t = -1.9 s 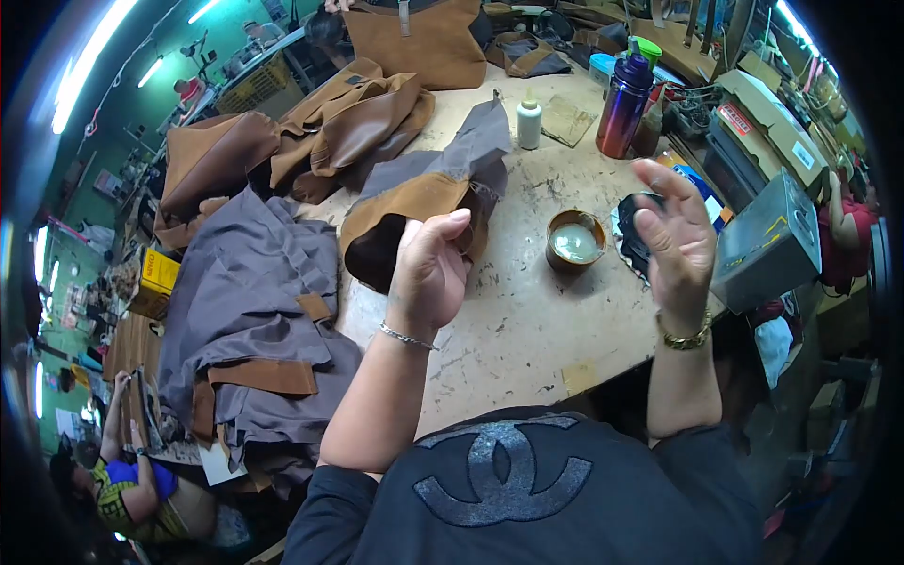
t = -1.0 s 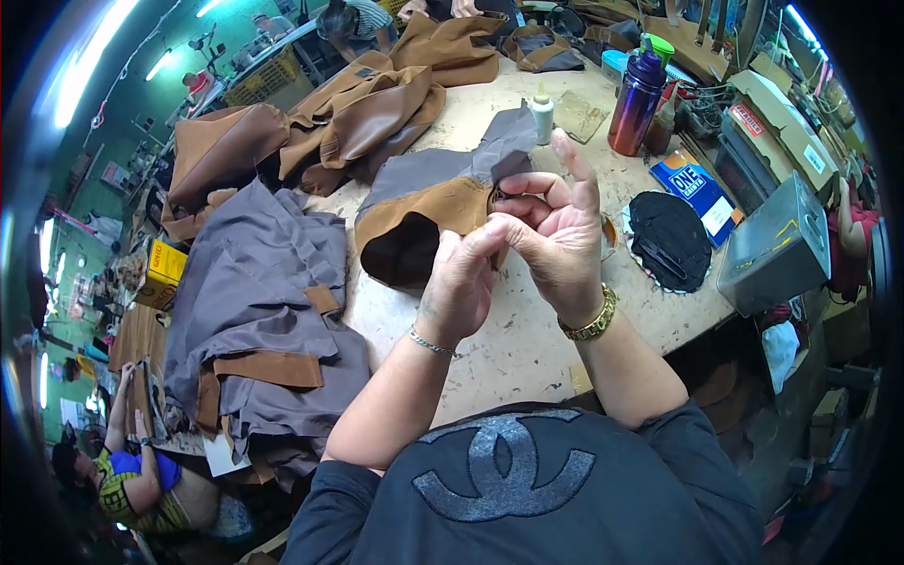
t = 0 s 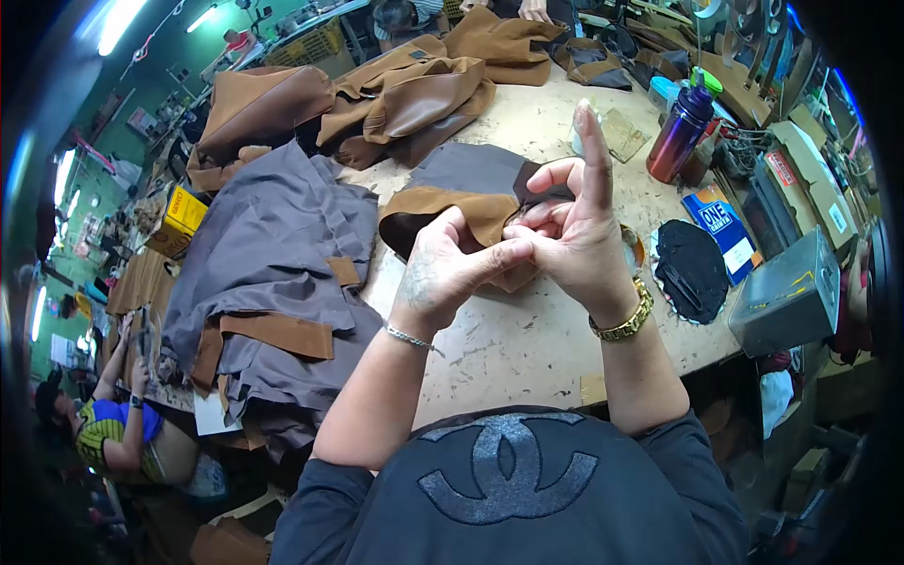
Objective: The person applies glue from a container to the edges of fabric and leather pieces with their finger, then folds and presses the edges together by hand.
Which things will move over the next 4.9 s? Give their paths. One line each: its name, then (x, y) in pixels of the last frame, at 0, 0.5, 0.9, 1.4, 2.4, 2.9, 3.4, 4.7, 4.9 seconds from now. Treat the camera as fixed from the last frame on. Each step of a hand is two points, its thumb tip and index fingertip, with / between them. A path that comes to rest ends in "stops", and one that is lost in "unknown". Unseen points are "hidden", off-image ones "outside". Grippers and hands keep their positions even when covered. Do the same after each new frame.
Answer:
grey fabric bag lining with brown leather band: (459, 202) (471, 200) (483, 197) (482, 200) (484, 196) (478, 203) (448, 171) (448, 182) (456, 181)
left hand: (524, 244)/(510, 224) (508, 223)/(508, 243) (529, 225)/(533, 214) (539, 245)/(544, 229) (499, 238)/(536, 203) (447, 169)/(479, 165) (387, 135)/(406, 128) (492, 189)/(512, 201) (490, 184)/(499, 205)
right hand: (509, 236)/(587, 111) (523, 238)/(585, 139) (541, 274)/(535, 227) (548, 266)/(549, 203) (580, 286)/(570, 231) (545, 211)/(592, 107) (657, 214)/(633, 222) (584, 212)/(534, 161) (584, 253)/(537, 174)

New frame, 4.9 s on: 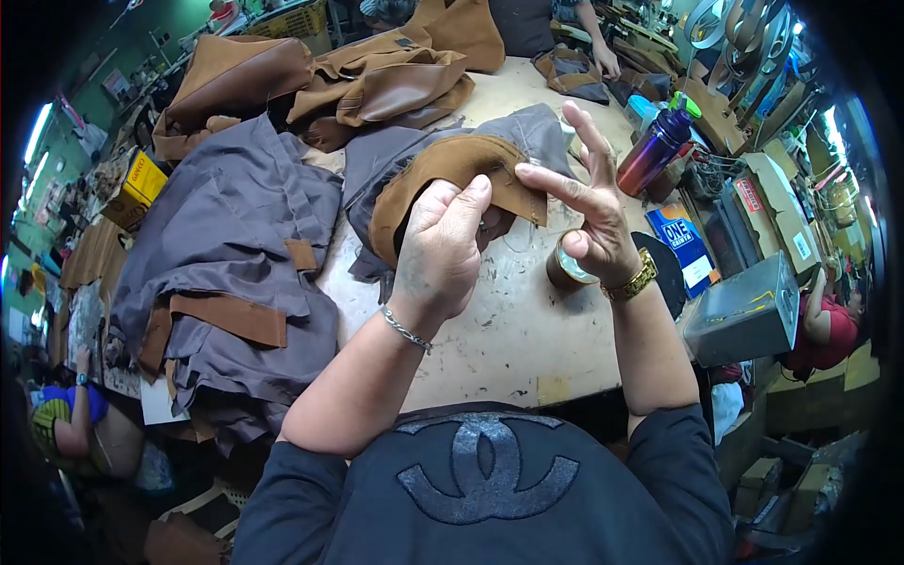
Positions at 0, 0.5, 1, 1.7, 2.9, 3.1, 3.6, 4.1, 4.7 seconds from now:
grey fabric bag lining with brown leather band: (445, 167) (460, 162) (466, 155) (498, 179) (464, 129) (462, 109) (463, 99) (531, 143) (538, 113)
left hand: (480, 174)/(486, 196) (463, 174)/(493, 166) (467, 157)/(499, 147) (423, 151)/(491, 137) (385, 39)/(388, 33) (410, 65)/(400, 45) (410, 77)/(413, 40) (520, 118)/(520, 86) (535, 147)/(520, 106)
right hand: (570, 252)/(527, 171) (545, 278)/(524, 178) (542, 295)/(526, 189) (585, 217)/(623, 109) (602, 256)/(597, 259) (586, 260)/(592, 267) (608, 293)/(629, 280) (675, 142)/(527, 87) (554, 142)/(503, 77)

